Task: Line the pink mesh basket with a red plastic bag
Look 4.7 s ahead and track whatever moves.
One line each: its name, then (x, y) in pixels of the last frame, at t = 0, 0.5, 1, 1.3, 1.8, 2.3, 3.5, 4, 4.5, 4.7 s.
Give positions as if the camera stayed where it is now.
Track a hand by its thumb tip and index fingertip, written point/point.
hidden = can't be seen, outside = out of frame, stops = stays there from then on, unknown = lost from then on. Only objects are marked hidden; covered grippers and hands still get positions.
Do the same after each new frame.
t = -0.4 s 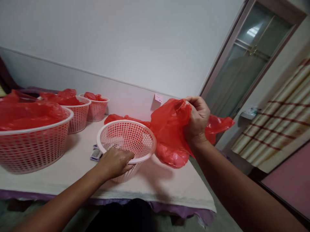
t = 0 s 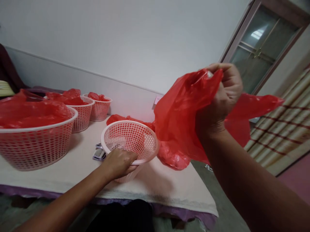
pink mesh basket: (129, 148) (125, 154) (123, 152) (124, 153) (126, 151) (130, 148) (131, 146) (130, 146) (132, 146) (133, 148)
red plastic bag: (194, 119) (135, 132) (138, 142) (130, 132) (134, 129) (131, 128) (140, 124) (141, 128) (146, 121) (148, 126)
right hand: (206, 74)/(208, 75) (157, 90)/(158, 94) (147, 118)/(146, 116) (135, 137)/(135, 139) (131, 167)/(134, 153) (138, 165)/(136, 158) (139, 163)/(136, 158) (136, 163)/(134, 159) (136, 168)/(136, 163) (139, 167)/(136, 163)

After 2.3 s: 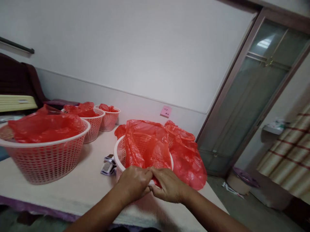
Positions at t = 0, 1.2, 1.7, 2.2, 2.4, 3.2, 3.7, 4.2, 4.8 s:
red plastic bag: (147, 147) (147, 146) (146, 149) (149, 146) (152, 151) (149, 150) (144, 150) (143, 151) (149, 151)
right hand: (152, 187)/(148, 178) (152, 184)/(149, 177) (147, 182)/(145, 176) (149, 189)/(148, 183) (153, 188)/(149, 183) (158, 185)/(146, 168) (158, 186)/(153, 181) (169, 178)/(163, 174) (173, 178)/(167, 175)

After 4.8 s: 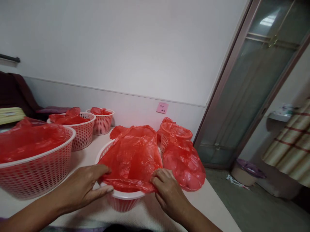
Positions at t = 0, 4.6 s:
pink mesh basket: (127, 175) (125, 169)
right hand: (159, 188)/(151, 185) (149, 180)/(145, 185)

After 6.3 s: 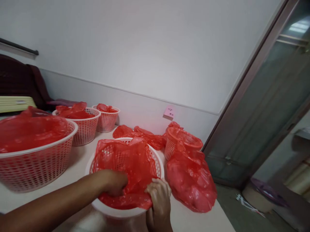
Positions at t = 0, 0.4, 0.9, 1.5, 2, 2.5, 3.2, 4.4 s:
left hand: (122, 197)/(120, 192) (125, 204)/(123, 199) unknown
right hand: (154, 197)/(145, 194) (152, 198)/(147, 191) (151, 197)/(146, 189) (153, 201)/(145, 189) (169, 190)/(157, 181) (148, 154)/(148, 151) (151, 152)/(148, 152) (148, 157)/(142, 147)

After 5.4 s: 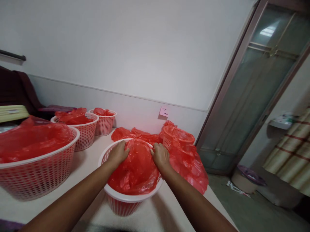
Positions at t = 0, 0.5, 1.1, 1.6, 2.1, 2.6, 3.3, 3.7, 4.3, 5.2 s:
pink mesh basket: (130, 176) (130, 176) (130, 176) (133, 178) (130, 186) stops
red plastic bag: (134, 168) (133, 166) (134, 167) (134, 174) (134, 179) (134, 179) (134, 179) (133, 179) (133, 176) (135, 177)
left hand: (130, 147)/(127, 146) (126, 142)/(123, 136) (128, 144)/(125, 144) (122, 143)/(119, 142) (122, 141)/(118, 143) (122, 140)/(118, 143) (123, 139)/(120, 144) (122, 139)/(118, 146) (121, 139)/(118, 142) unknown
right hand: (153, 149)/(154, 148) (157, 150)/(154, 147) (159, 152)/(156, 149) (163, 153)/(160, 152) (158, 146)/(156, 149) (142, 142)/(144, 145) (145, 145)/(146, 146) (150, 142)/(150, 144) (153, 142)/(153, 139) (154, 141)/(154, 138)

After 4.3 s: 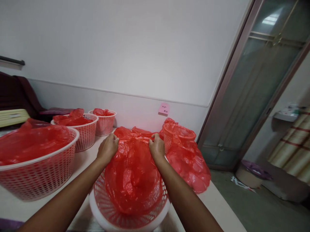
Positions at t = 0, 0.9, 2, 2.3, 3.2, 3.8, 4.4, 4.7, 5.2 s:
pink mesh basket: (130, 186) (131, 184) (131, 184) (131, 184) (132, 179) stops
right hand: (152, 140)/(152, 137) (153, 139)/(153, 135) (143, 140)/(145, 142) stops

